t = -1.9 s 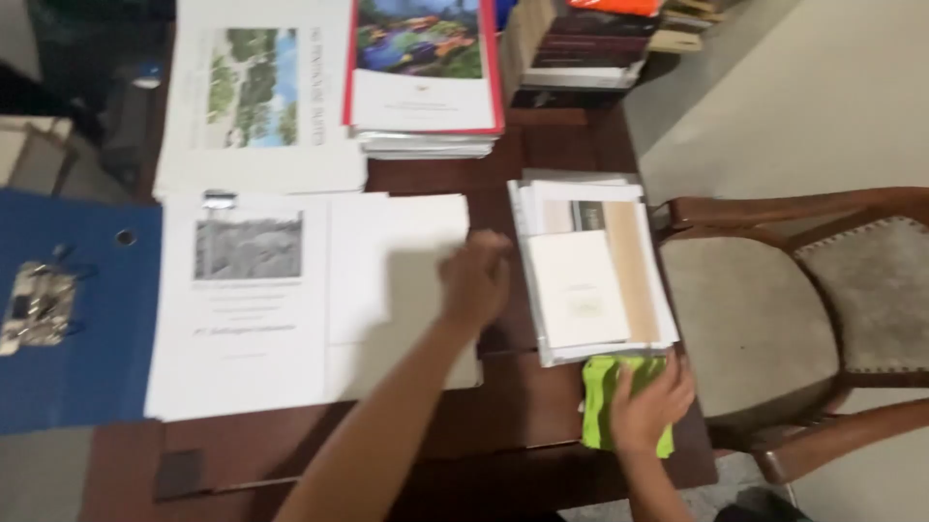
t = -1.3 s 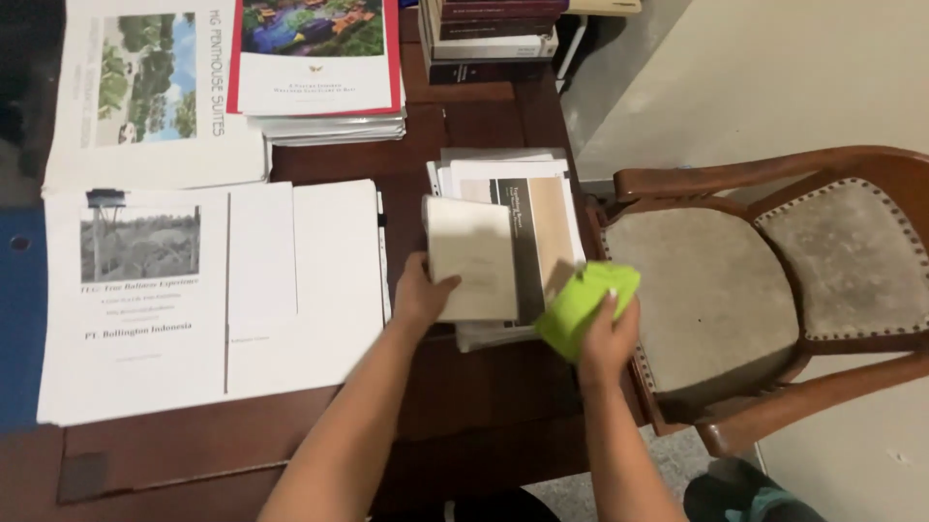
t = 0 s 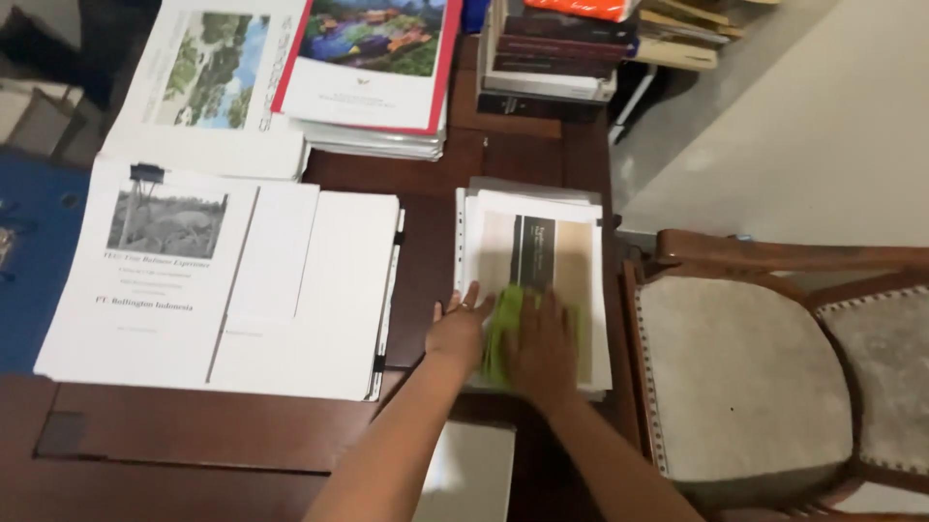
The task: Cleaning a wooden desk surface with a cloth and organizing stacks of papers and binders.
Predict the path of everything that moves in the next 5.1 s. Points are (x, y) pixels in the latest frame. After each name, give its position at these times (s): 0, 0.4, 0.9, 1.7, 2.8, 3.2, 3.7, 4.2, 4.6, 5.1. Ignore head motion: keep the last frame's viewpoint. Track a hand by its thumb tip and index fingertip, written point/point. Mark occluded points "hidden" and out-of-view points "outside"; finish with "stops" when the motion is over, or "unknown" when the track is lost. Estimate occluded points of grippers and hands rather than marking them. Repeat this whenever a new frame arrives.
lime green cloth: (511, 331) (488, 278) (547, 223) (630, 348) (636, 418) (667, 442) (435, 375) (401, 334) (374, 340) (398, 401)
sleeved document with tan and black cover: (534, 278) (534, 278) (534, 278) (534, 278) (566, 330) (536, 332) (308, 312) (273, 304) stops
left hand: (469, 349)/(489, 299) (487, 367)/(476, 319) (480, 363)/(490, 299) (494, 358)/(492, 299) (546, 333)/(509, 302) (485, 336)/(490, 301) (261, 312)/(230, 267) (242, 349)/(235, 283) (243, 350)/(235, 282) (235, 350)/(222, 286)
right hand: (505, 330)/(526, 294) (483, 282)/(479, 252) (541, 214)/(556, 222) (643, 342)/(664, 298) (607, 365)/(626, 369) (643, 356)/(649, 353) (381, 311)/(404, 296) (347, 294)/(374, 283) (326, 299)/(379, 287) (312, 404)/(320, 361)

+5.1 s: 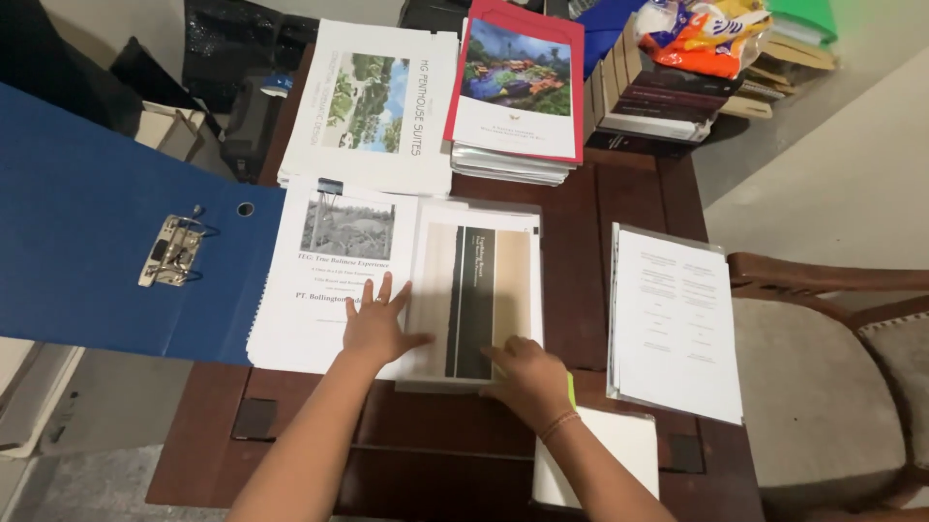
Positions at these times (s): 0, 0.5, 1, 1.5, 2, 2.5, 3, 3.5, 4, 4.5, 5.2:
lime green cloth: (568, 387) (537, 374) (562, 393) (481, 337) (621, 391) (697, 280) (656, 310) (737, 382) (740, 394) (741, 407) (849, 395)
white sheets with two-column text: (672, 322) (672, 322) (672, 322) (672, 322) (672, 322) (672, 322) (672, 322) (672, 322) (673, 332) (682, 338) (793, 304)
left hand: (432, 340)/(408, 286) (416, 268)/(402, 251) (430, 210)/(414, 210) (442, 224)/(436, 199) (618, 357)/(628, 325) (617, 346)/(625, 291) (626, 343)/(634, 286) (662, 342)/(643, 286) (693, 335)/(649, 292) (700, 342)/(656, 297) (708, 302)/(641, 267)
right hand: (485, 392)/(489, 353) (489, 386)/(487, 360) (487, 384)/(484, 361) (470, 306)/(477, 279) (635, 374)/(640, 349) (682, 287)/(697, 267) (652, 327)/(646, 295) (721, 324)/(711, 334) (725, 348)/(727, 346) (731, 365)/(731, 361) (834, 345)/(835, 337)

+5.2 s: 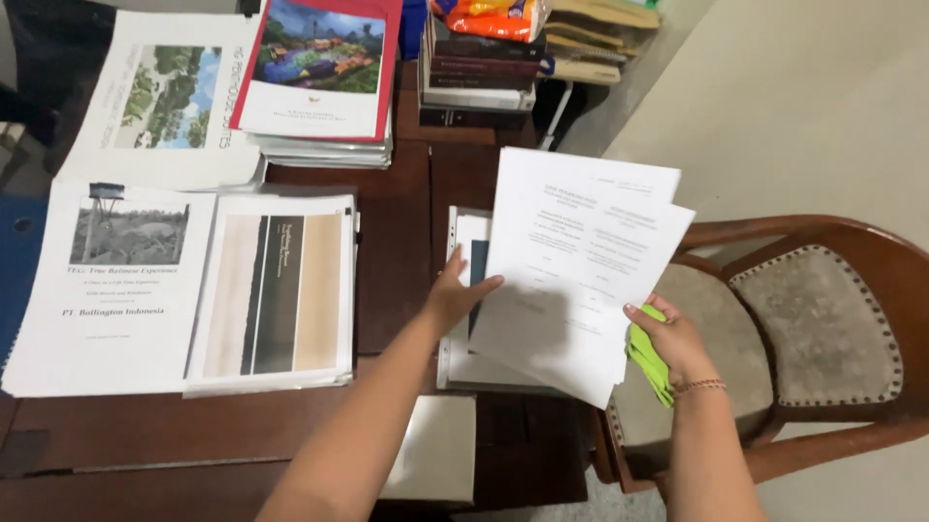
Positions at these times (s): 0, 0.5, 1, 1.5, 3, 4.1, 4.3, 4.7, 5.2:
lime green cloth: (647, 357) (565, 344) (528, 335) (273, 345) (531, 384) (446, 259) (543, 218) (569, 274) (592, 339)
white sheets with two-column text: (576, 273) (546, 248) (494, 206) (173, 267) (278, 284) stops
left hand: (504, 279)/(458, 250) (478, 271)/(468, 254) (403, 251)/(403, 237) (94, 304)/(88, 293) (414, 317)/(411, 288) (454, 367)/(457, 309) (465, 350)/(472, 299) (466, 352)/(474, 299) (486, 312)/(447, 287)
right hand: (630, 309)/(639, 300) (554, 305)/(558, 292) (520, 276)/(527, 279) (226, 298)/(254, 314) (535, 369)/(576, 359) (455, 285)/(449, 248) (547, 242)/(551, 216) (566, 297)/(583, 275) (574, 275)/(571, 302)

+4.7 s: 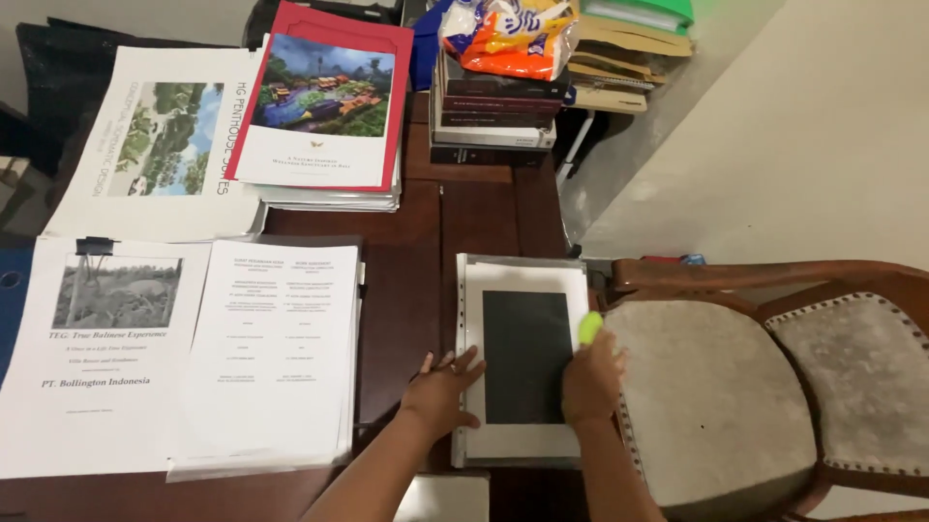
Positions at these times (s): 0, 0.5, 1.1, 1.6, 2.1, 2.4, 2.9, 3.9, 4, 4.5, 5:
lime green cloth: (589, 329) (616, 413) (627, 454) (643, 456) (566, 445) (366, 388) (279, 401) (485, 421) (553, 449) (598, 446) (349, 344)
sleeved document with dark teal cover: (523, 360) (523, 360) (555, 380) (559, 388) (459, 321) (230, 310) (137, 337) (152, 335) (127, 337) (224, 323) (261, 345)
left hand: (474, 427)/(485, 362) (497, 378)/(455, 345) (490, 403)/(482, 368) (445, 409)/(448, 366) (397, 308)/(406, 294) (193, 311)/(200, 289) (107, 339)/(110, 327) (88, 348)/(76, 335) (59, 348)/(61, 330) (150, 343)/(144, 326) (224, 356)/(201, 332)
right hand: (586, 355)/(605, 330) (596, 340)/(592, 365) (605, 392)/(622, 390) (618, 393)/(624, 395) (525, 348)/(547, 322) (321, 324)/(351, 306) (233, 344)/(265, 348) (491, 381)/(497, 369) (575, 409)/(572, 401) (617, 398)/(616, 403) (329, 368)/(347, 341)

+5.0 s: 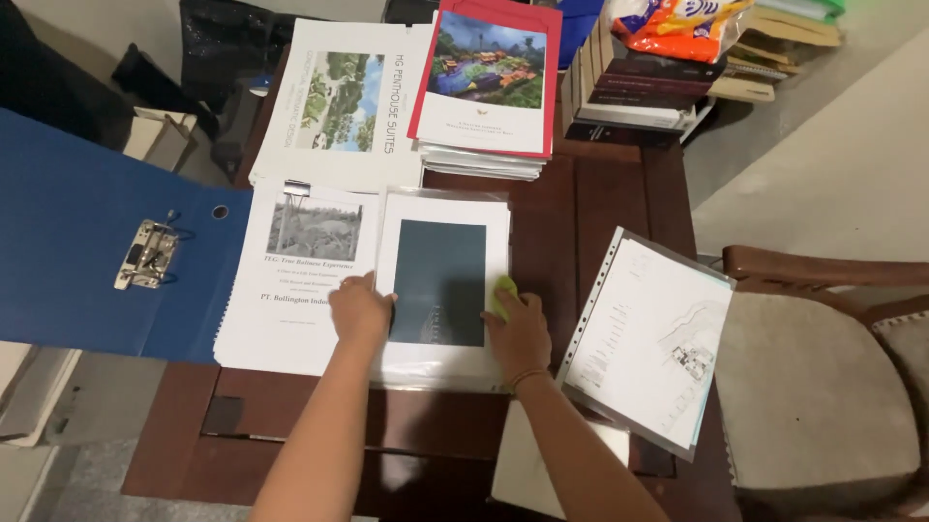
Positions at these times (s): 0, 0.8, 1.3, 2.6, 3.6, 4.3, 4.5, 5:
lime green cloth: (502, 296) (714, 420) (628, 360) (494, 371) (551, 409) (644, 445) (626, 402) (568, 368)
small cream book: (544, 464) (544, 464) (544, 464) (544, 464) (544, 464) (583, 364) (554, 328) (449, 317)
sleeved site plan drawing: (649, 341) (652, 346) (541, 242) (316, 278) (294, 277) stops
left hand: (392, 295)/(371, 274) (610, 344)/(587, 329) (444, 256)/(429, 233) (254, 289)/(243, 273) (360, 409)/(397, 341) (537, 368)/(521, 313) (541, 321)/(536, 287) (430, 309)/(417, 282)
right hand: (485, 314)/(498, 293) (711, 381)/(717, 380) (621, 289)/(621, 279) (480, 338)/(515, 335) (524, 398)/(571, 353) (601, 386)/(628, 380) (632, 339)/(648, 347) (567, 317)/(568, 287)

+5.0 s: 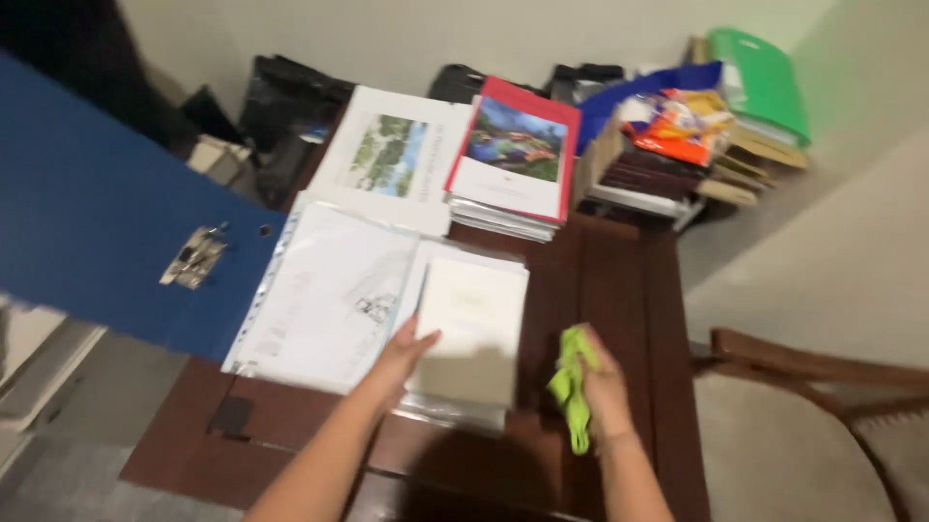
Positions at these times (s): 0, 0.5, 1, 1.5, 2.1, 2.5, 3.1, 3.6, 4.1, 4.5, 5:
lime green cloth: (573, 384) (454, 384) (436, 350) (280, 310) (518, 412) (520, 447) (591, 448) stops
small cream book: (469, 334) (404, 296) (389, 301) (389, 301) hidden hidden hidden hidden hidden hidden hidden
blue lever arch binder: (128, 232) (128, 232) (128, 232) outside (278, 257) (283, 269) (344, 278) (320, 284) (101, 386) outside outside
left hand: (453, 323)/(440, 303) (392, 294)/(369, 273) (253, 246)/(200, 259) (27, 253)/(50, 273) (343, 372)/(334, 341) (360, 366)/(357, 333) (383, 348)/(386, 339) (250, 383)/(298, 390) (182, 394)/(193, 391) (95, 381)/(125, 389) (127, 388)/(128, 417)
right hand: (573, 347)/(575, 324) (433, 337)/(445, 349) (432, 311)/(448, 309) (312, 285)/(297, 283) (555, 366)/(551, 352) (528, 402)/(533, 399) (512, 312)/(521, 340) (465, 332)/(486, 370) (357, 422)/(362, 466) (270, 456)/(268, 511) (277, 363)/(302, 397)

